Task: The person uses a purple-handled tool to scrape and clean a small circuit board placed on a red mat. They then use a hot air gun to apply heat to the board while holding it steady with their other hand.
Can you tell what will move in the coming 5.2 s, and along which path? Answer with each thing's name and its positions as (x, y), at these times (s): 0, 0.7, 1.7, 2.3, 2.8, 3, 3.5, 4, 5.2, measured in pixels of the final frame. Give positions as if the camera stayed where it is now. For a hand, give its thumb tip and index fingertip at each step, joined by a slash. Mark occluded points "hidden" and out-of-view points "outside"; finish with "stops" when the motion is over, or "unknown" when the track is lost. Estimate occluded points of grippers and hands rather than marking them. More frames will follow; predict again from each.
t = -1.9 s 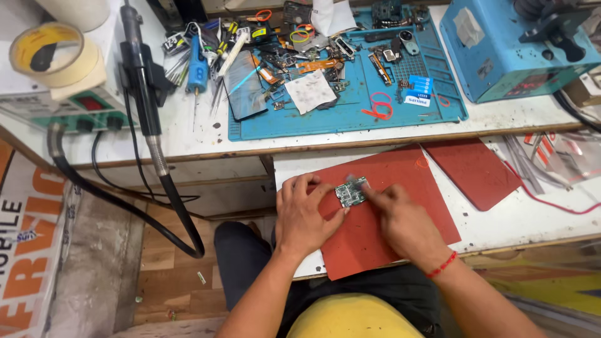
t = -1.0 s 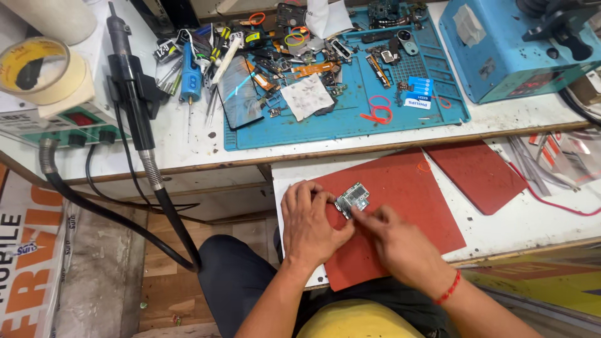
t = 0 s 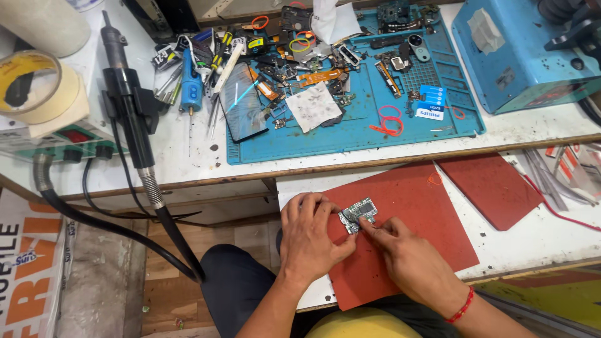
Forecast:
purple-handled brush: (360, 221) (358, 221) (357, 223) (365, 205) (362, 214) (363, 206) (361, 211) (362, 214) (348, 215)
right hand: (388, 249)/(361, 218) (386, 247)/(357, 219) (386, 249)/(355, 219) (393, 235)/(370, 205) (387, 240)/(361, 209) (386, 230)/(369, 206) (387, 238)/(365, 210) (392, 243)/(366, 211) (383, 248)/(353, 214)

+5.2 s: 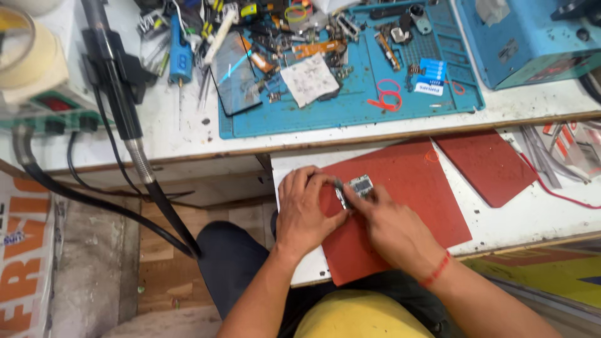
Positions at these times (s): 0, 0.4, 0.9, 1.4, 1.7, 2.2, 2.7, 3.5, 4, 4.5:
purple-handled brush: (344, 188) (367, 178) (367, 180) (361, 175) (357, 209) (344, 224) (341, 218) (321, 193) (318, 190) (319, 195)
left hand: (344, 213)/(331, 182) (348, 212)/(333, 185) (345, 210)/(332, 187) (343, 210)/(333, 186) (359, 223)/(352, 206) (344, 216)/(356, 218) (334, 238)/(338, 222) (310, 206)/(317, 195) (309, 208)/(312, 195) (307, 215)/(312, 201)
right hand: (378, 219)/(349, 187) (389, 205)/(371, 176) (389, 211)/(373, 180) (379, 204)/(366, 176) (363, 222)/(365, 210) (354, 210)/(345, 185) (365, 191)/(352, 187) (362, 197)/(357, 170) (367, 191)/(357, 173) (364, 189)/(355, 170)

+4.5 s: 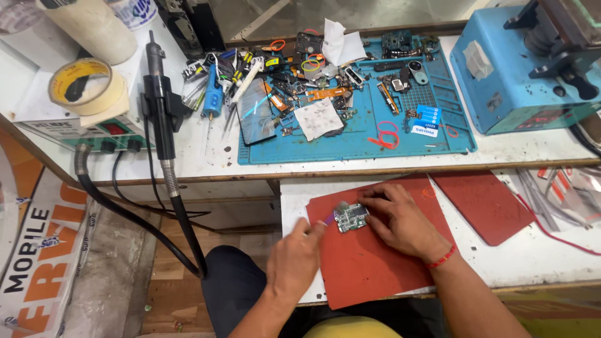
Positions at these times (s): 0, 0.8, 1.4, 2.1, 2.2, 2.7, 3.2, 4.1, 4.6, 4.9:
purple-handled brush: (327, 221) (331, 237) (329, 239) (329, 242) (339, 249) (326, 233) (328, 228) (323, 235) (332, 235) (330, 242)
small green circuit board: (351, 218) (349, 218) (349, 219) (354, 227) (354, 226) (351, 219) (349, 211) (340, 212) (343, 213) (345, 220)
left hand: (314, 239)/(320, 226) (320, 248)/(328, 234) (325, 252)/(326, 243) (326, 256)/(327, 248) (335, 263)/(336, 251) (319, 249)/(322, 239) (311, 247)/(321, 226) (311, 244)/(319, 230) (320, 247)/(325, 232) (322, 254)/(323, 246)
right hand: (370, 219)/(361, 200) (368, 220)/(360, 200) (363, 232)/(352, 207) (360, 237)/(350, 213) (360, 236)/(351, 213) (359, 235)/(352, 210) (368, 237)/(357, 208) (363, 233)/(350, 206) (364, 230)/(351, 205) (369, 229)/(351, 211)

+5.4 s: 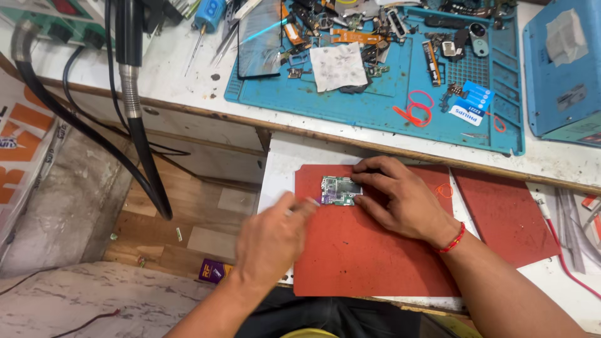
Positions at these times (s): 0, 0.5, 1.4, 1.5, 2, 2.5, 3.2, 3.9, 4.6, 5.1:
purple-handled brush: (317, 201) (303, 186) (307, 190) (322, 206) (327, 201) (316, 193) (311, 193) (312, 191) (308, 188) (314, 199)
left hand: (306, 214)/(311, 207) (286, 204)/(296, 191) (293, 210)/(299, 197) (306, 215)/(318, 203) (310, 213)/(322, 201) (298, 209)/(310, 197) (293, 210)/(305, 197) (296, 209)/(305, 194) (293, 206)/(297, 194) (306, 208)/(306, 205)

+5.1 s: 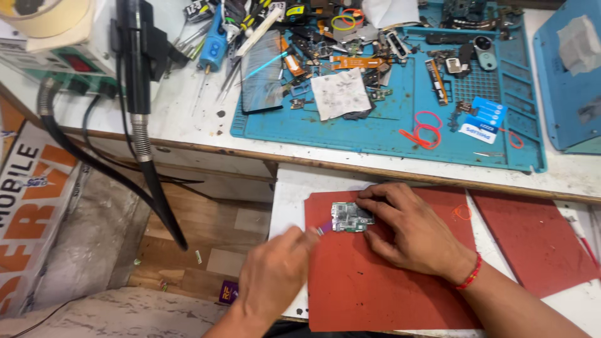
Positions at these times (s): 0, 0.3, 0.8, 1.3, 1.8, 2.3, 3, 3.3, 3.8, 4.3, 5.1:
purple-handled brush: (321, 230) (333, 237) (323, 226) (320, 223) (323, 228) (324, 232) (330, 233) (334, 241) (321, 230) (317, 223) (335, 246)
left hand: (313, 240)/(313, 237) (314, 251)/(322, 238) (306, 243)/(311, 236) (306, 240)/(310, 230) (307, 245)/(315, 231) (311, 244)/(317, 235) (317, 245)/(321, 240) (316, 255)/(325, 241) (304, 246)/(310, 239) (301, 242)/(308, 228) (317, 259)/(322, 247)

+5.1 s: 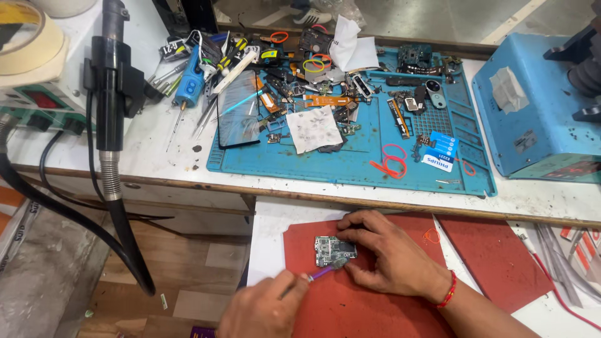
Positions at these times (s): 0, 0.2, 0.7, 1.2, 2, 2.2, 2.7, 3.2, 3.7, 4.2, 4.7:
purple-handled brush: (316, 275) (301, 263) (307, 268) (314, 278) (301, 266) (306, 271) (297, 264) (295, 260) (300, 270) stops
left hand: (298, 289)/(303, 277) (284, 279)/(295, 265) (293, 286)/(304, 269) (302, 292)/(306, 281) (289, 280)/(290, 276) (289, 288)/(296, 274) (284, 279)/(288, 274) (282, 279)/(286, 266) (287, 286)/(289, 277) (288, 283)/(292, 276) (288, 285)/(294, 268)

